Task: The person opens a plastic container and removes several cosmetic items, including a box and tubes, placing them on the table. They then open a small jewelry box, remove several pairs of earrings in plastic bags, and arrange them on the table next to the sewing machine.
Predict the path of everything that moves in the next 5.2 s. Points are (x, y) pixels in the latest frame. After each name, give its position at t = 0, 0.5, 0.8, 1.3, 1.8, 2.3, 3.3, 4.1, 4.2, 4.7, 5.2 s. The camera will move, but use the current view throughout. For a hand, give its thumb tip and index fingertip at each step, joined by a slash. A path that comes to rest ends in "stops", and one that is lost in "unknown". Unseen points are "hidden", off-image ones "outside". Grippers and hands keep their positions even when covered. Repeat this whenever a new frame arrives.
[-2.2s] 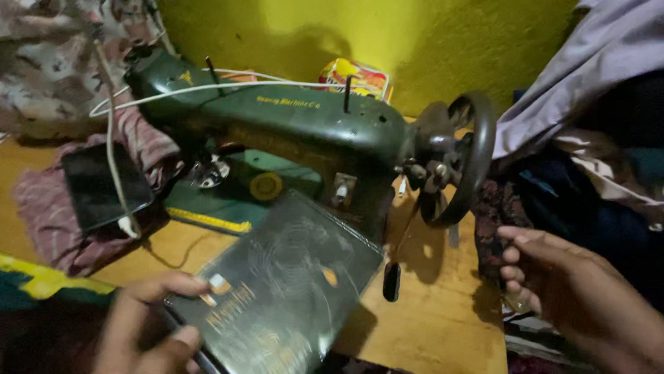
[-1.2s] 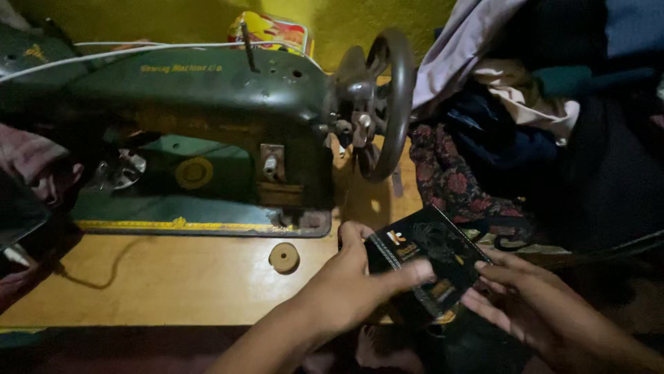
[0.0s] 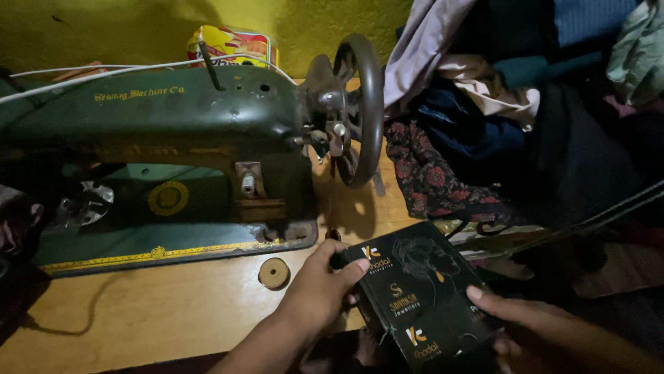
black jewelry box with white interior: (413, 291) (412, 276) (411, 270) (420, 263) (434, 263) (414, 250) (412, 238) stops
bag of pale pink earrings: hidden hidden (406, 301) (406, 301) (406, 301) (406, 301) (406, 301) (418, 339) outside (456, 345) (351, 326)
left hand: (370, 262)/(361, 259) (347, 261)/(344, 229) (362, 260)/(339, 224) (383, 278)/(366, 235) (392, 257)/(369, 227) (363, 215)/(350, 235) (333, 250)/(323, 243) (360, 353)/(341, 303) outside/(374, 317) (441, 310)/(433, 304) (300, 315)/(311, 296)
right hand: (497, 313)/(486, 319) (507, 257)/(494, 297) (522, 190)/(489, 220) (495, 157)/(473, 171) (516, 255)/(495, 247) (481, 272)/(463, 266) (410, 298)/(399, 250) (450, 331)/(448, 306) (442, 350)/(437, 322) (468, 294)/(454, 280) (490, 247)/(472, 242)

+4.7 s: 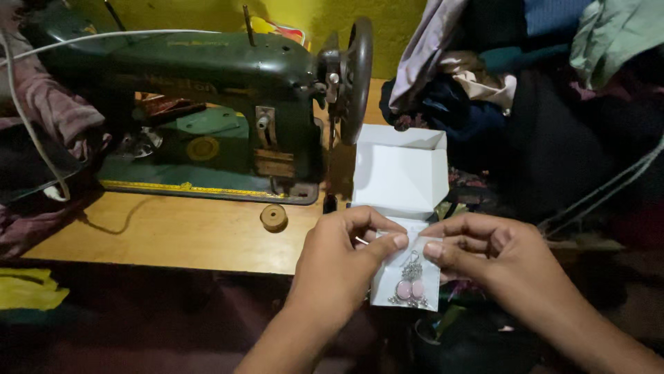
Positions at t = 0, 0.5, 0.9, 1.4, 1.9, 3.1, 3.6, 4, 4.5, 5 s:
bag of pale pink earrings: (408, 272) (327, 257) (243, 273) (310, 214) (319, 217) (317, 210) stops
bag of yellow earrings: (408, 240) (408, 240) (408, 240) (407, 250) (397, 214) (384, 240) (259, 229) (270, 223) (282, 237) (271, 235)
bag of turquoise earrings: (366, 248) (366, 248) (366, 248) (366, 248) (366, 248) (366, 248) (366, 248) (366, 248) (366, 248) (392, 226)
left hand: (400, 242)/(397, 242) (288, 244)/(300, 236) (198, 267)/(214, 257) (281, 195)/(285, 190) (300, 191)/(281, 163) (285, 199)/(255, 179) (246, 216)/(242, 214) (262, 208)/(251, 204) (258, 223)/(225, 205) (256, 225)/(250, 210)
right hand: (431, 244)/(425, 239) (465, 222)/(452, 219) (431, 243)/(418, 214) (412, 244)/(406, 223) (408, 204)/(407, 198) (400, 227)/(396, 227) (437, 218)/(425, 220) (421, 227)/(408, 223) (382, 261)/(374, 215) (412, 224)/(424, 212)

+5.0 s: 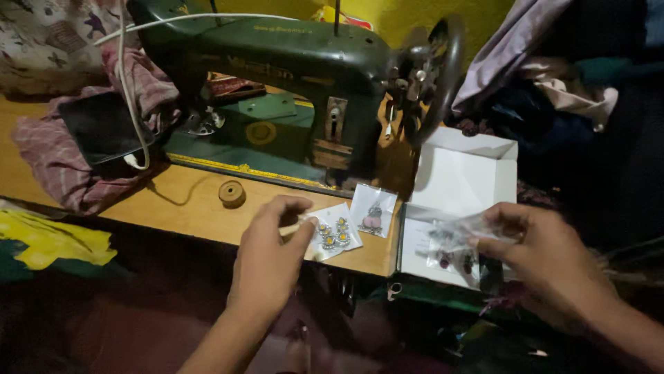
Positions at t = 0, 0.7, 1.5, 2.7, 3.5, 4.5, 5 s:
bag of turquoise earrings: (448, 239) (330, 258) (295, 199) (290, 196) stops
bag of dark red drop earrings: (454, 264) (454, 264) (435, 257) (475, 230) (321, 211) stops
white paper slip: (417, 251) (417, 251) (417, 251) (417, 251) (417, 251) (430, 244) (535, 261)
left hand: (312, 220)/(306, 204) (325, 258)/(328, 248) (292, 197)/(269, 192) (262, 198)/(269, 189) (232, 218)/(240, 206) (247, 230)/(254, 220) (298, 234)/(304, 227)
right hand: (470, 239)/(482, 229) (413, 277)/(404, 268) (450, 254)/(460, 237) (494, 236)/(499, 234) (365, 215)/(371, 212) (464, 247)/(485, 242) (583, 251)/(559, 257)

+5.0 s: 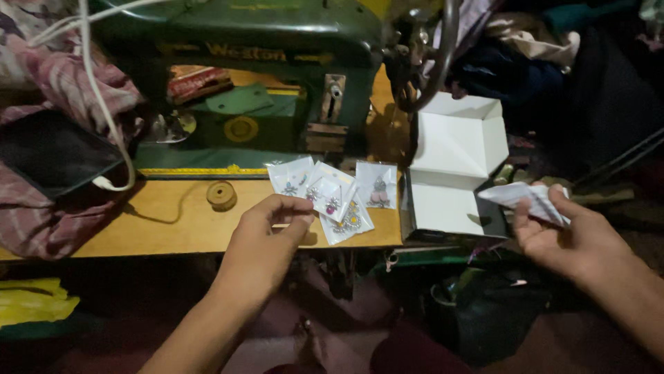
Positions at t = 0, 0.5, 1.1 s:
black jewelry box with white interior: (454, 175) (452, 178) (527, 239)
white paper slip: (527, 202) (513, 271) (549, 371)
left hand: (308, 218)/(310, 210) (309, 241)/(310, 233) (390, 233)/(385, 274)
right hand: (559, 188)/(538, 197) (486, 225)/(496, 231) (494, 287)/(488, 301)

